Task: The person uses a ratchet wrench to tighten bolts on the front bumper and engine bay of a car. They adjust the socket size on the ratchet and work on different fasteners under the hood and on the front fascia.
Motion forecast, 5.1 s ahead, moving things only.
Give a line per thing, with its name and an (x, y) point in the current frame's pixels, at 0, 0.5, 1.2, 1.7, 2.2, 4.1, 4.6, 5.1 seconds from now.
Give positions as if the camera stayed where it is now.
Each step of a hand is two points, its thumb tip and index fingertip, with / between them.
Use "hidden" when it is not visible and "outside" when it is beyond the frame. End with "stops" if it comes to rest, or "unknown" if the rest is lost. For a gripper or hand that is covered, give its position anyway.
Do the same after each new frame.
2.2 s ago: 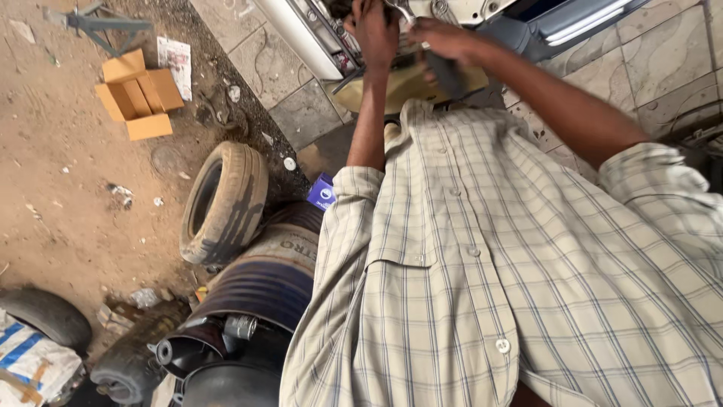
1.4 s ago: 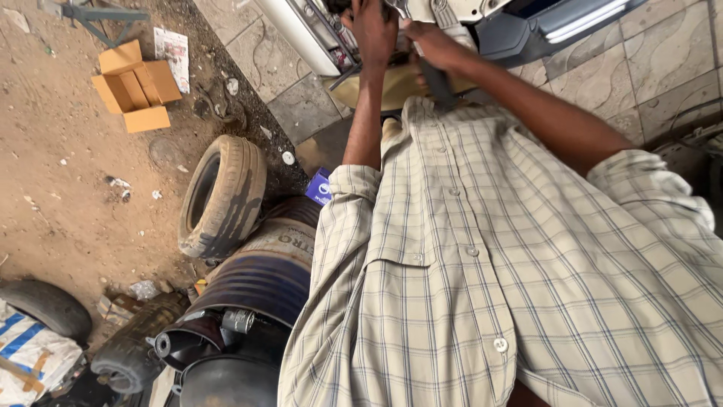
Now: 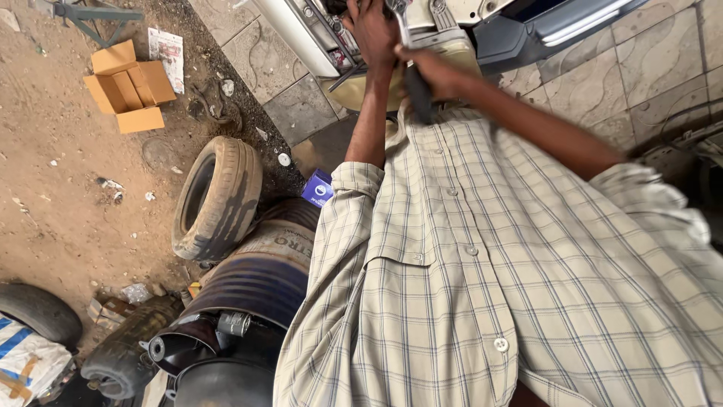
chrome ratchet wrench with black handle: (408, 54) (460, 13) (436, 28) (403, 65) (469, 22) (448, 34) (436, 22) (392, 44)
left hand: (389, 6)/outside outside (396, 2)/outside (384, 9)/outside (399, 2)/(384, 1) unknown
right hand: (404, 43)/(403, 68) (445, 0)/(458, 24) (431, 26)/(439, 51) (405, 57)/(402, 78) (450, 15)/(458, 31) (432, 33)/(438, 47) (427, 23)/(442, 43) (400, 40)/(396, 68)

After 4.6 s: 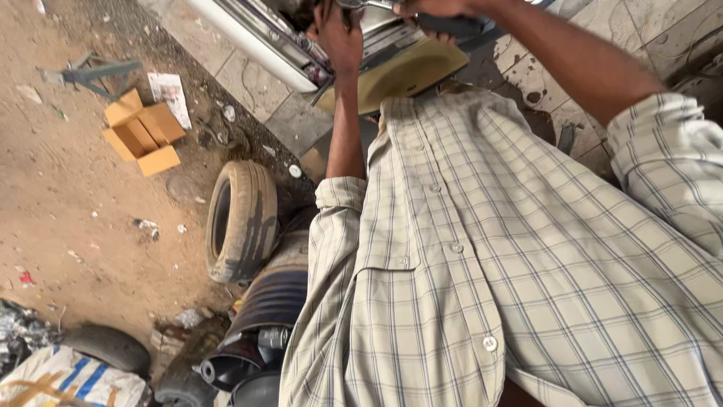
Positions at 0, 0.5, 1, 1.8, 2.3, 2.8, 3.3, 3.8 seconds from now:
chrome ratchet wrench with black handle: (407, 12) (368, 44) (423, 9) (442, 40) (439, 30) (430, 26) (445, 26) (472, 17)
left hand: (357, 8)/outside outside outside (377, 8)/outside (353, 17)/(341, 6) (342, 68)/(320, 58) (350, 58)/(323, 44) (372, 68)/(332, 42)
right hand: (397, 15)/(418, 32) (375, 37)/(377, 65) (411, 12)/(415, 34) (438, 27)/(446, 61) (437, 16)/(446, 54) (430, 10)/(439, 50) (448, 21)/(445, 56) (481, 11)/(469, 46)

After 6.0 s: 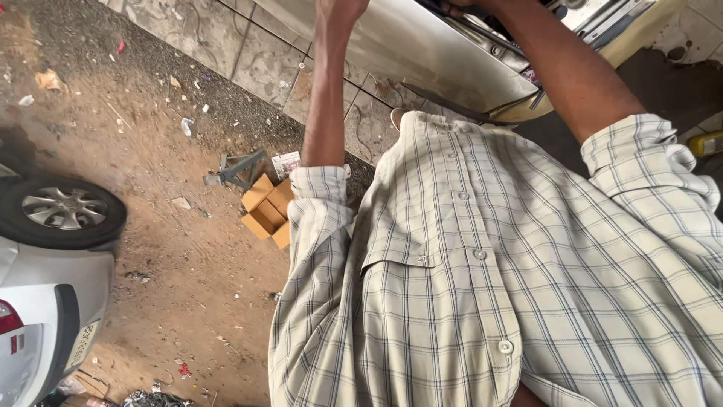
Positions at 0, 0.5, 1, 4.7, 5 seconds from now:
chrome ratchet wrench with black handle: hidden (402, 4) (394, 32) (453, 19) (427, 27)

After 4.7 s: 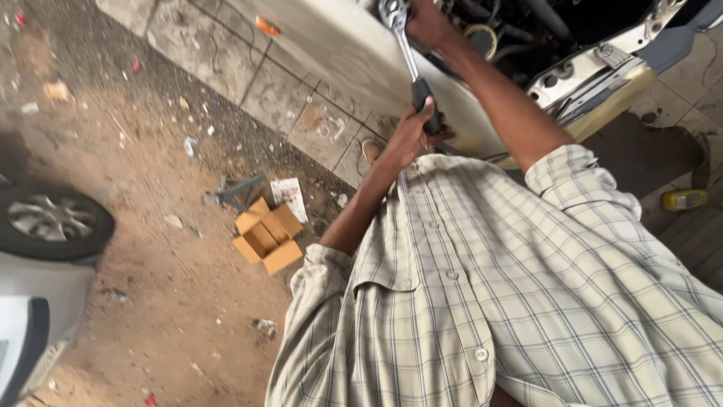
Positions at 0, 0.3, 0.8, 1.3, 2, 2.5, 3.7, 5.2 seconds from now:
chrome ratchet wrench with black handle: (412, 66) (391, 70) (368, 57) (403, 66) (341, 54) (389, 75) (393, 73) (382, 76)
left hand: (430, 100)/(434, 104) (402, 111)/(400, 111) (376, 112)/(354, 94) (427, 105)/(408, 98) (329, 96)/(314, 83) (413, 102)/(398, 103) (417, 105)/(403, 104) (400, 113)/(396, 113)
right hand: (392, 16)/(389, 4) (391, 14)/(390, 4) (392, 15)/(384, 7) (382, 22)/(376, 7) (385, 25)/(372, 15) (383, 30)/(369, 8) (380, 26)/(368, 11) (378, 28)/(365, 20)

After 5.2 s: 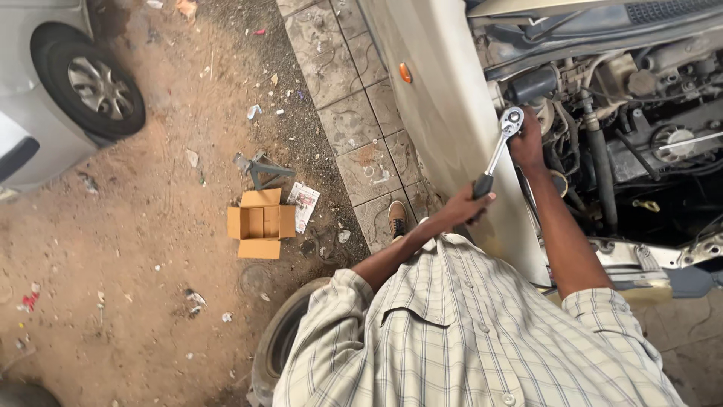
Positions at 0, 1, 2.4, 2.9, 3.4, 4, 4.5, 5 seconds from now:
chrome ratchet wrench with black handle: (494, 162) (502, 164) (501, 164) (474, 136) (509, 161) (530, 225) (526, 225) (599, 288)
left hand: (492, 197)/(484, 195) (500, 195)/(495, 200) (497, 202)/(488, 188) (450, 158)/(446, 142) (486, 197)/(484, 177) (490, 245)/(496, 226) (484, 244)/(492, 225) (553, 296)/(560, 279)
right hand: (513, 127)/(508, 116) (512, 122)/(515, 110) (515, 124)/(519, 113) (521, 137)/(515, 115) (536, 153)/(545, 131) (590, 204)/(566, 198) (587, 213)/(568, 211) (670, 295)/(653, 292)

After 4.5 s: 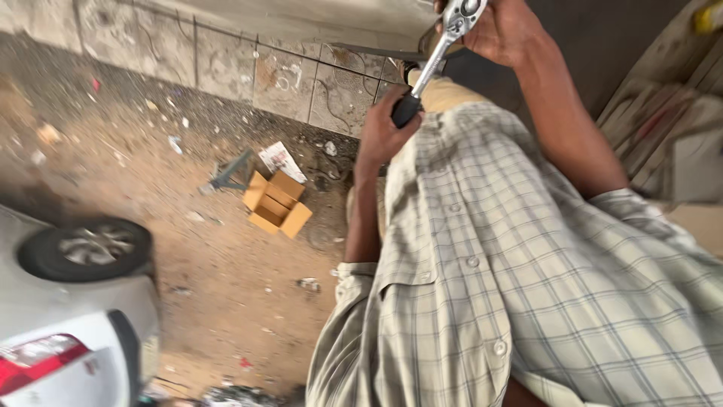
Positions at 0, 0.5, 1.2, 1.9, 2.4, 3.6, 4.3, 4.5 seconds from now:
chrome ratchet wrench with black handle: (434, 61) (552, 46) outside outside outside outside outside outside
left hand: (418, 118)/(408, 92) (514, 100)/(510, 73) outside outside outside outside outside outside
right hand: outside/(457, 2) outside outside outside outside outside outside outside

